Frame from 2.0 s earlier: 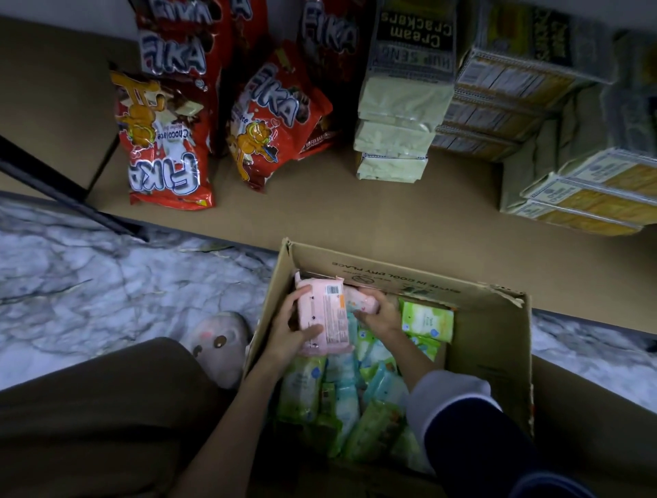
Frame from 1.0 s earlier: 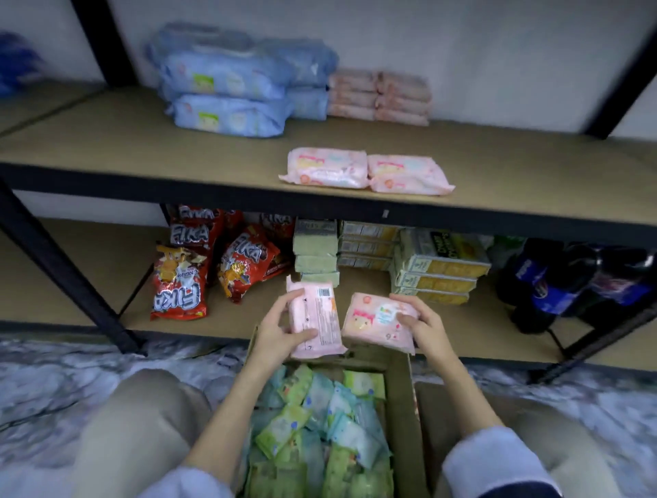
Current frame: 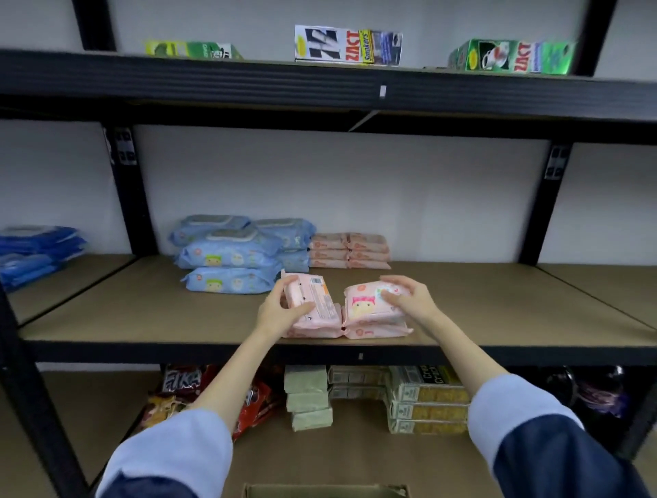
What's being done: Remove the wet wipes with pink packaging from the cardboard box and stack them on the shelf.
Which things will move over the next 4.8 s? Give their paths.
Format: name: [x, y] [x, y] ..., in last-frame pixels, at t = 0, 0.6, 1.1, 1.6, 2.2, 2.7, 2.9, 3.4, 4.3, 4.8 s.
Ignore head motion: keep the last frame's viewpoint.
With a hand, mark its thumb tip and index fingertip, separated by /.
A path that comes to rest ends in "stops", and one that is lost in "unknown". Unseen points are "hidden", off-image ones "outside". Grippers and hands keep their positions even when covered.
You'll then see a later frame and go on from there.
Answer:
pink wet wipes pack: [311, 301] [318, 313] [289, 272] [311, 311] [307, 309] [315, 314] [314, 313] [315, 310] [306, 311] [318, 311]
left hand: [314, 304]/[300, 279] [333, 325]/[323, 287] [280, 264]/[276, 236] [306, 309]/[295, 294] [302, 305]/[306, 296] [300, 315]/[313, 295] [313, 313]/[312, 293] [330, 316]/[319, 299] [311, 330]/[300, 291] [340, 325]/[327, 296]
right hand: [382, 294]/[378, 280] [374, 301]/[373, 294] [378, 300]/[376, 292] [378, 301]/[377, 290] [382, 308]/[373, 297] [378, 306]/[371, 298] [379, 306]/[371, 297] [364, 318]/[361, 291] [391, 326]/[401, 290] [365, 332]/[368, 286]

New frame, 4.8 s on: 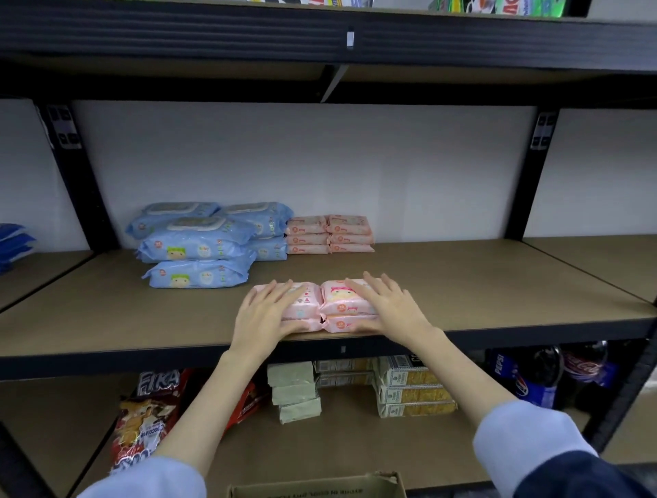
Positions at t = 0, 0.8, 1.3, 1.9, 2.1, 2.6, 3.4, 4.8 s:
pink wet wipes pack: [299, 301] [302, 297] [294, 294] [285, 301] stops
left hand: [316, 319]/[304, 286] [306, 321]/[298, 298] [311, 329]/[301, 288] outside outside outside outside outside
right hand: [347, 324]/[348, 273] [350, 322]/[334, 276] [348, 326]/[351, 282] outside outside outside outside outside

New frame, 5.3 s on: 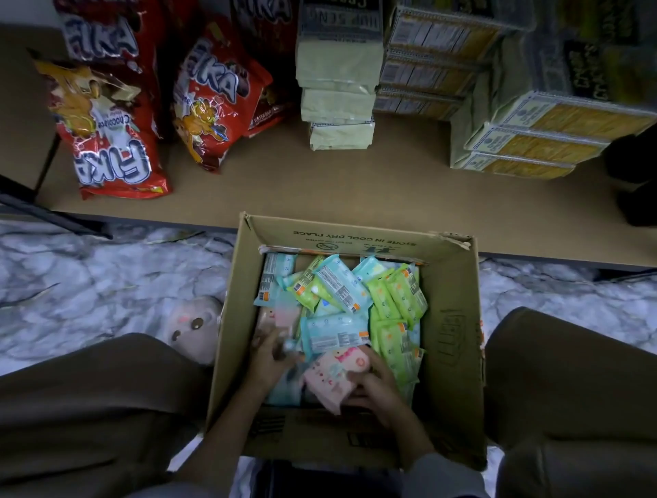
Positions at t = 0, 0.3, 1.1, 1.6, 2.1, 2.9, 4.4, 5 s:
pink wet wipes pack: [277, 321] [280, 328] [285, 343] [319, 294] hidden hidden hidden hidden
pink wet wipes pack: [336, 377] [350, 369] [337, 370] [436, 336] hidden hidden hidden hidden
left hand: [297, 354]/[289, 331] [278, 334]/[273, 316] [279, 360]/[277, 315] [308, 336]/[323, 247] unknown
right hand: [347, 378]/[347, 351] [364, 368]/[362, 337] [347, 368]/[345, 339] [442, 324]/[453, 270] unknown

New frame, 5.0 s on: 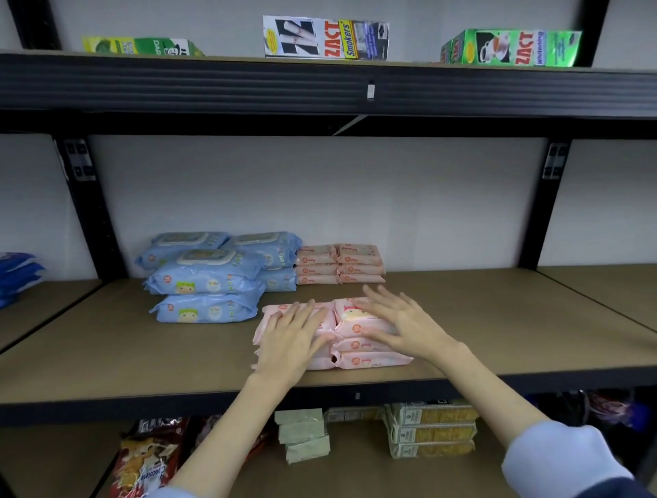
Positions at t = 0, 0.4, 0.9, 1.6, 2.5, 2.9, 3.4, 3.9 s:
pink wet wipes pack: [318, 348] [297, 350] [298, 351] [298, 349] [317, 286] stops
pink wet wipes pack: [364, 344] [374, 342] [370, 343] [373, 342] [366, 284] stops
pink wet wipes pack: [319, 362] [302, 363] [300, 365] [303, 363] [321, 296] stops
pink wet wipes pack: [373, 359] [372, 359] [373, 360] [369, 359] [364, 296] stops
pink wet wipes pack: [303, 321] [297, 323] [296, 324] [301, 322] [318, 270] stops
pink wet wipes pack: [362, 316] [372, 316] [370, 316] [371, 315] [365, 269] stops
left hand: [331, 320]/[320, 329] [292, 352]/[249, 314] [283, 335]/[275, 314] [290, 363]/[286, 318] [310, 298]/[304, 266] [320, 305]/[312, 264] [338, 304]/[329, 269] [339, 303]/[331, 267]
right hand: [362, 335]/[353, 294] [386, 345]/[413, 302] [390, 325]/[391, 303] [373, 353]/[390, 310] [367, 293]/[377, 266] [366, 297]/[376, 243] [355, 296]/[345, 255] [359, 258]/[375, 239]

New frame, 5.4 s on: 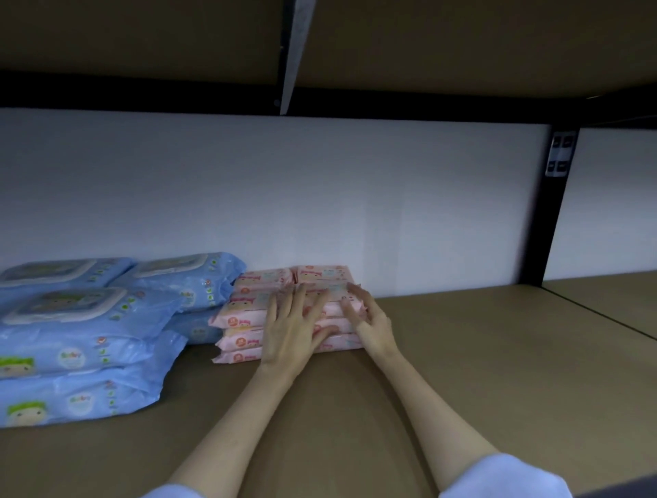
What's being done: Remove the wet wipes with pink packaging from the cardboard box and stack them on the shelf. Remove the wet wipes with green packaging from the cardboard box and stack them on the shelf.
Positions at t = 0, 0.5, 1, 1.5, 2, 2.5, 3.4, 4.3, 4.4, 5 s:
left hand: [330, 323]/[316, 296] [287, 302]/[259, 291] [284, 322]/[257, 317] outside outside outside outside outside outside outside
right hand: [342, 301]/[347, 283] [342, 296]/[343, 285] [348, 310]/[376, 288] outside outside outside outside outside outside outside

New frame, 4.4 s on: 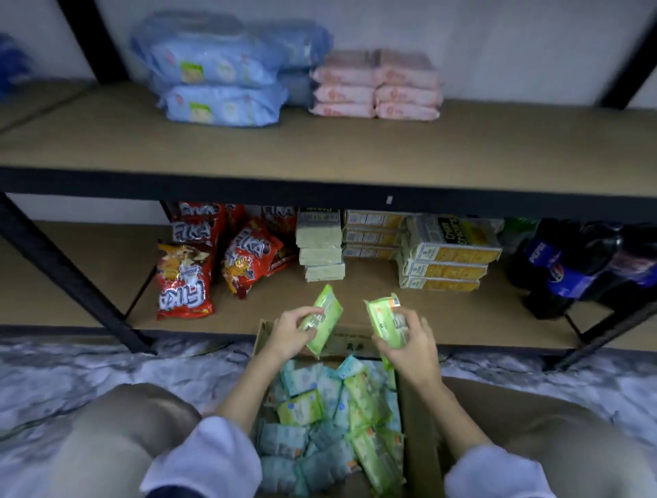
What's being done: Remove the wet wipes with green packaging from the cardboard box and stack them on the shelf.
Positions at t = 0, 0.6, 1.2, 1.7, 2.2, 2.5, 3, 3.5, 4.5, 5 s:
green wet wipes pack: [321, 320] [325, 155] [324, 160] [289, 155] [307, 152] [311, 153] [341, 153] stops
green wet wipes pack: [388, 323] [422, 165] [419, 168] [440, 166] [424, 163] [420, 163] [393, 159] [383, 154] [389, 153] [389, 153]
left hand: [311, 331]/[325, 310] [318, 168]/[327, 137] [342, 186]/[347, 151] [295, 162]/[285, 143] [303, 147]/[290, 134] [293, 144]/[281, 123] [334, 141]/[336, 132] [345, 147]/[342, 136] [333, 229]/[330, 201] [301, 409]/[299, 392]
right hand: [374, 339]/[391, 312] [412, 185]/[435, 149] [417, 190]/[422, 151] [444, 163]/[448, 152] [439, 156]/[455, 134] [430, 155]/[434, 147] [396, 150]/[402, 146] [381, 143]/[391, 134] [390, 244]/[396, 216] [377, 412]/[377, 386]

